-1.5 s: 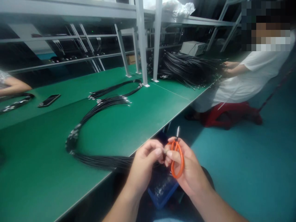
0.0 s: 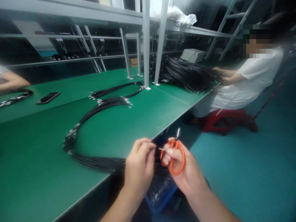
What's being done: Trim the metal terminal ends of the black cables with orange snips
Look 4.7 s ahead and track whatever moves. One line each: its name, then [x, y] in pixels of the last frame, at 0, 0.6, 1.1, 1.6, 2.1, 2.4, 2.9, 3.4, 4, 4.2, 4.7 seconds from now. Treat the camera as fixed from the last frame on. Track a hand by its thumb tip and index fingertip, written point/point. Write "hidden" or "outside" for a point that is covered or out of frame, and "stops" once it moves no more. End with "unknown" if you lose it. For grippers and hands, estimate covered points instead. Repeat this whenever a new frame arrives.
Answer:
orange-handled snips: [176, 153] [175, 151] [173, 159] [171, 160] [183, 165] [183, 166] [183, 155] [181, 157] [178, 179] [176, 179] [177, 161]
single black cable with metal terminal: [157, 149] [161, 153] [160, 152] [161, 152] [158, 146] [158, 147] [162, 150] [165, 153] [156, 148] [157, 149] [164, 153]
left hand: [154, 150]/[159, 148] [163, 155]/[161, 158] [163, 154]/[160, 158] [161, 154]/[159, 157] [160, 149]/[157, 152] [159, 149]/[156, 154] [163, 153]/[160, 157] [165, 154]/[161, 159] [158, 150]/[155, 151] [159, 151]/[156, 153] [165, 155]/[163, 159]
right hand: [168, 149]/[171, 141] [162, 143]/[168, 136] [162, 151]/[168, 142] [165, 154]/[166, 145] [167, 162]/[172, 151] [168, 158]/[172, 150] [172, 144]/[176, 137] [168, 146]/[173, 141] [163, 176]/[162, 165] [161, 173]/[161, 165] [171, 153]/[173, 144]

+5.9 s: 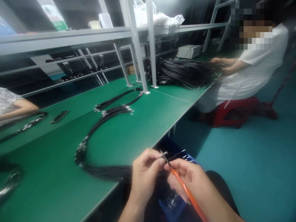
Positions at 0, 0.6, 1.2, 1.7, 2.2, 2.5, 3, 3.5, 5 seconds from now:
orange-handled snips: [182, 184] [185, 182] [186, 184] [183, 163] [196, 180] [193, 176] [189, 172] [188, 160] [197, 181]
single black cable with metal terminal: [163, 156] [162, 154] [165, 156] [169, 157] [162, 154] [163, 156] [164, 157] [169, 158] [160, 156]
left hand: [163, 160]/[162, 161] [164, 157]/[163, 158] [166, 159]/[165, 162] [168, 160]/[168, 163] [163, 156]/[162, 159] [164, 158]/[163, 160] [164, 160]/[163, 164] [168, 161]/[168, 164] [161, 159]/[159, 160]
right hand: [164, 179]/[164, 170] [167, 177]/[169, 172] [165, 179]/[168, 171] [174, 160]/[176, 148] [180, 184]/[174, 167] [177, 181]/[172, 175] [175, 175]/[170, 171] [175, 151]/[181, 141] [180, 187]/[173, 175]

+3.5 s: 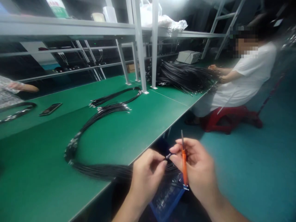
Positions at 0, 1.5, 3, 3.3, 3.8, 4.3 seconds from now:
orange-handled snips: [185, 162] [192, 182] [180, 174] [184, 183] [209, 159] [275, 165]
thick bundle of black cables: [71, 151] [71, 151] [71, 151] [71, 151] [71, 154] [70, 159]
single black cable with metal terminal: [166, 158] [157, 157] [155, 161] [155, 161] hidden hidden
left hand: [164, 162]/[164, 165] [157, 159]/[155, 161] [156, 163]/[153, 165] [156, 160]/[155, 162] [120, 181]/[131, 161] [140, 166]/[144, 168]
right hand: [172, 152]/[178, 142] [175, 189]/[168, 176] [168, 182]/[161, 177] [168, 190]/[166, 178] [192, 151]/[192, 142] [250, 150]/[259, 141]

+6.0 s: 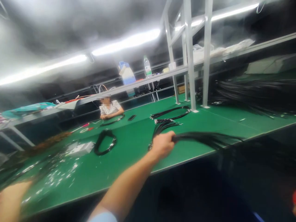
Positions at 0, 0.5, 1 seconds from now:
orange-handled snips: hidden [229, 162] [224, 154]
thick bundle of black cables: [153, 146] [160, 157] [157, 151]
left hand: [174, 145]/[174, 144] [188, 178]/[190, 170] [155, 146]/[155, 144]

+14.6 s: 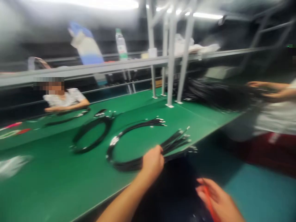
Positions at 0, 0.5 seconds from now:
thinner bundle of black cables: [111, 151] [125, 146]
left hand: [162, 155]/[164, 154] [203, 183]/[204, 187]

